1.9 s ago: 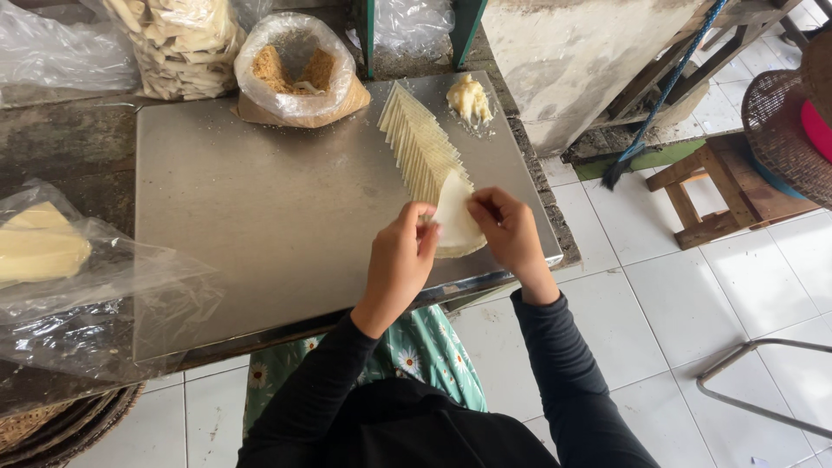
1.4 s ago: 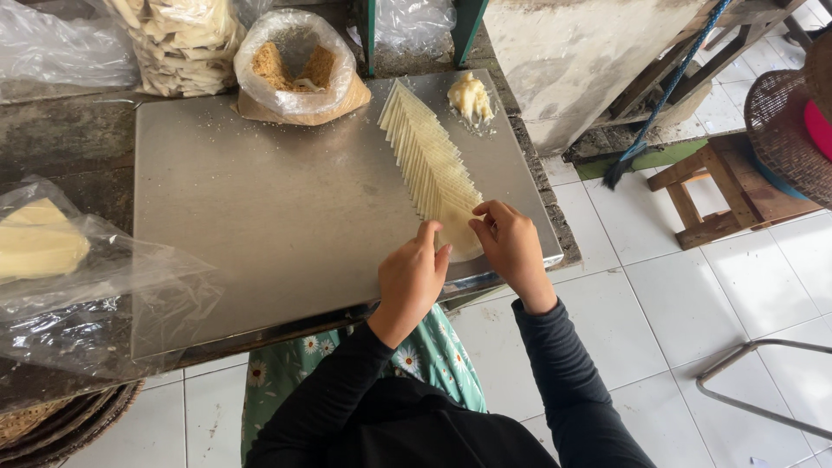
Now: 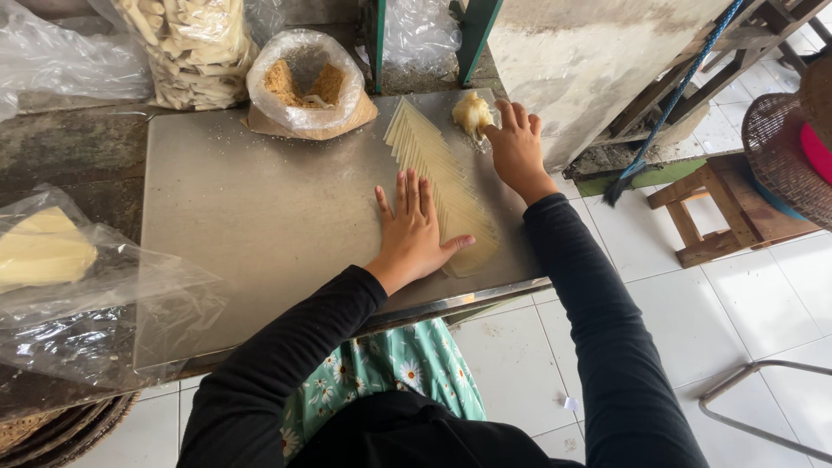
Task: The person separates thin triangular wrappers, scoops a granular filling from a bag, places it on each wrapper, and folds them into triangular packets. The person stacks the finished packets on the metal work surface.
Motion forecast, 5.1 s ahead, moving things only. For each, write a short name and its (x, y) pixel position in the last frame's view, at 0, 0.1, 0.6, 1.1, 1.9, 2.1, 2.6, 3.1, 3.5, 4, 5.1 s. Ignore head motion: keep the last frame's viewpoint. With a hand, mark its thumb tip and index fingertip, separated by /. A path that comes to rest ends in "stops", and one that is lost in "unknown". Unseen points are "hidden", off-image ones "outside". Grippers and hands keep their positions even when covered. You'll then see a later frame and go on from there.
right hand: (500, 142)/(483, 131) (507, 146)/(485, 136) (486, 227)/(455, 215) (490, 208)/(452, 204) (483, 188)/(439, 205) (477, 180)/(435, 188) (483, 189)/(434, 178) (477, 177)/(439, 174) (466, 167)/(429, 176) (474, 129)/(428, 126) (465, 150)/(424, 153)

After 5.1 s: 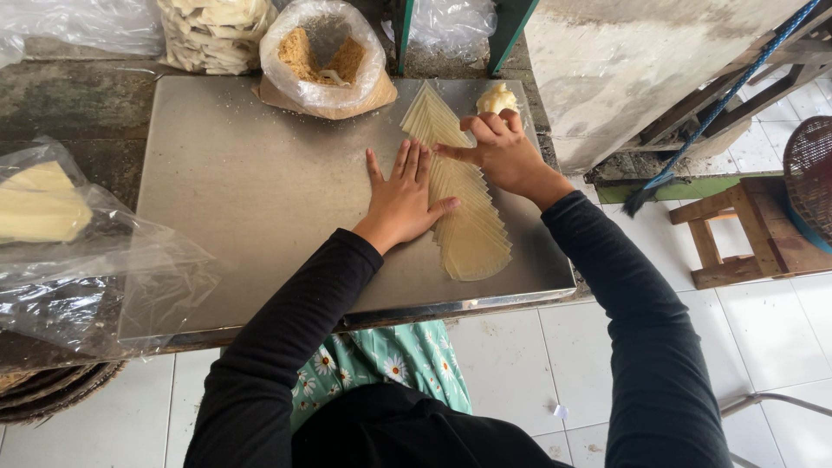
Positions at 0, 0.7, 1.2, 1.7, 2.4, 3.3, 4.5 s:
left hand: (457, 200)/(422, 147) (456, 194)/(421, 143) (453, 181)/(419, 133) (452, 183)/(419, 136) (440, 179)/(417, 140) stops
right hand: (482, 148)/(438, 147) (508, 83)/(474, 68) (531, 128)/(505, 103) (525, 143)/(488, 126) (470, 124)/(440, 112) (470, 124)/(423, 105) (464, 114)/(424, 97)

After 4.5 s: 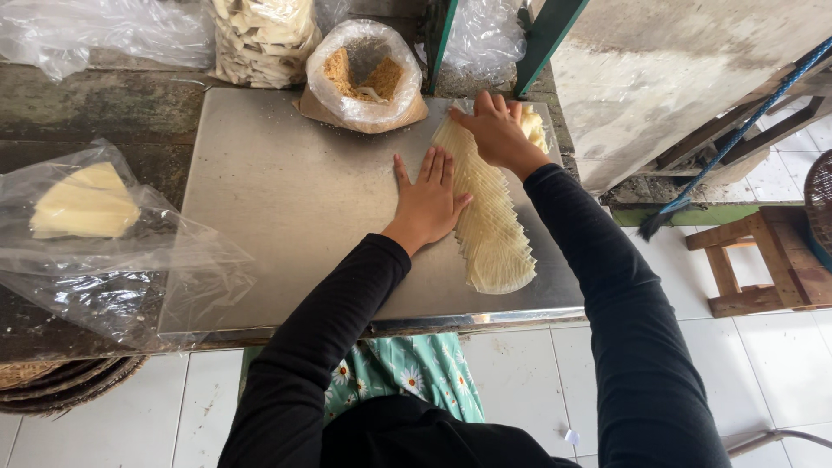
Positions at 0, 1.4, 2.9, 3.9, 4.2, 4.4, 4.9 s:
thin triangular pastry wrapper: (501, 270) (501, 270) (501, 270) (484, 166) (385, 151) (390, 191) (390, 191)
left hand: (467, 196)/(447, 157) (472, 198)/(457, 157) (472, 281)/(473, 283) (469, 281)/(471, 272) (365, 179)/(362, 172) (365, 182)/(351, 174) (373, 199)/(362, 194)
right hand: (489, 132)/(451, 114) (515, 174)/(472, 150) (539, 263)/(540, 258) (486, 144)/(481, 140) (394, 157)/(391, 152) (372, 137)/(378, 118) (378, 94)/(372, 84)

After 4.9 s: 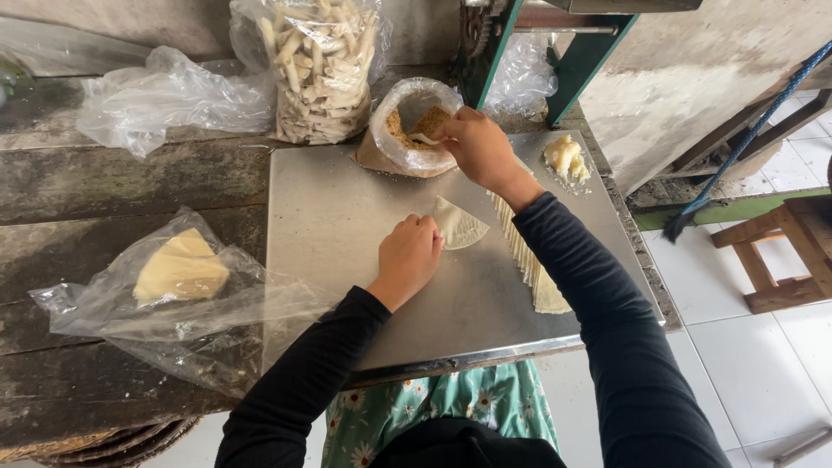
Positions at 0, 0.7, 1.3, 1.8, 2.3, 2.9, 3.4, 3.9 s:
small pale plastic spoon: (426, 138) (412, 139) hidden hidden (425, 126) (432, 128) (461, 141) (457, 226)
left hand: (443, 239)/(433, 236) (438, 236)/(432, 225) (437, 237)/(432, 223) (438, 236)/(432, 223) (437, 237)/(429, 222) stops
right hand: (442, 146)/(436, 138) (410, 150)/(406, 140) (421, 97)/(425, 93) (414, 123)/(418, 120) (433, 109)/(436, 110) (445, 106)/(444, 110) (502, 126)/(490, 133) (488, 221)/(479, 219)

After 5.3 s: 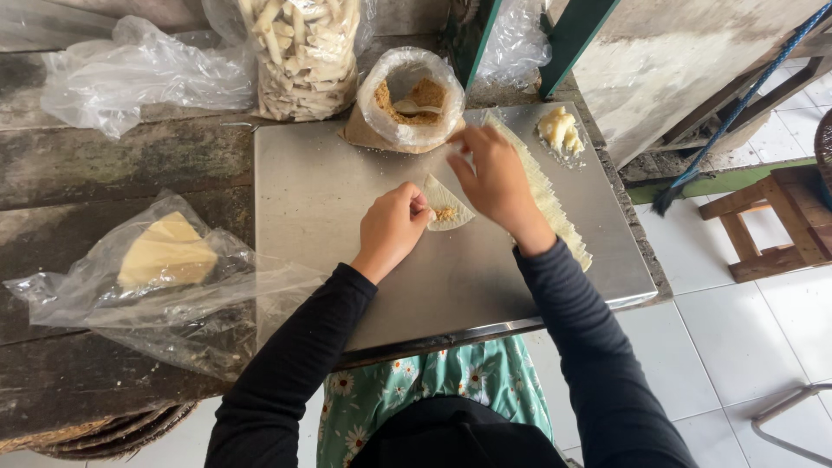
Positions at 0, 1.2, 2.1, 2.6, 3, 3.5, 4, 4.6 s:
thin triangular pastry wrapper: (446, 208) (439, 205) (439, 209) (434, 199) (432, 210) (430, 187) (432, 191) (431, 183)
left hand: (429, 214)/(419, 205) (423, 219)/(427, 209) (431, 207)/(425, 202) (426, 212)/(425, 214) (432, 205)/(422, 203) (428, 195)/(418, 196) (427, 197)/(424, 195) (423, 181)/(413, 171)
right hand: (454, 161)/(453, 144) (443, 219)/(438, 213) (439, 210)/(442, 201) (440, 216)/(442, 208) (433, 201)/(441, 196) (435, 193)/(439, 189) (445, 198)/(441, 194) (431, 172)/(442, 166)

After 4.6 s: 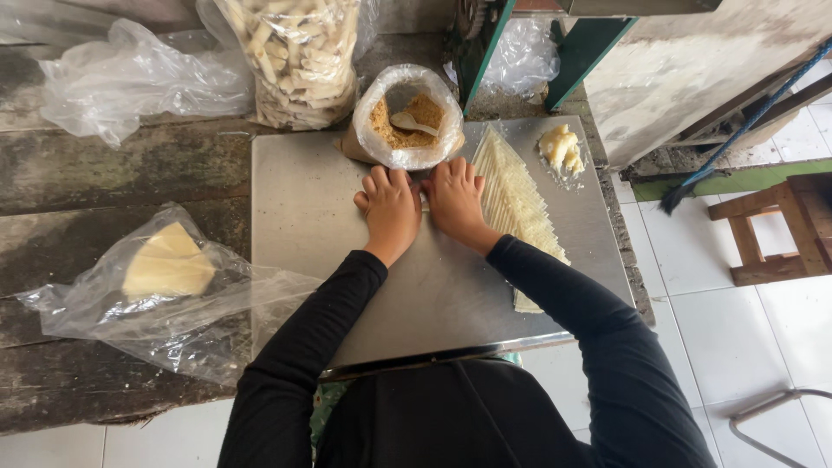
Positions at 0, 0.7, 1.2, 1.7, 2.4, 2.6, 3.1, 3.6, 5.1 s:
thin triangular pastry wrapper: (525, 302) (525, 302) (525, 302) (525, 302) (540, 253) (548, 213) (428, 215) stops
small pale plastic spoon: (411, 124) (411, 124) (411, 124) (411, 124) (411, 124) (411, 124) (411, 124) (400, 110) (403, 91)
left hand: (416, 192)/(407, 182) (409, 202)/(414, 187) (306, 37)/(296, 17) unknown
right hand: (426, 181)/(437, 174) (453, 200)/(421, 174) (545, 220)/(533, 191) (542, 294)/(541, 273) (552, 249)/(547, 239) (561, 203)/(555, 195) (433, 207)/(435, 196) (425, 114)/(429, 108) (423, 103)/(414, 92)

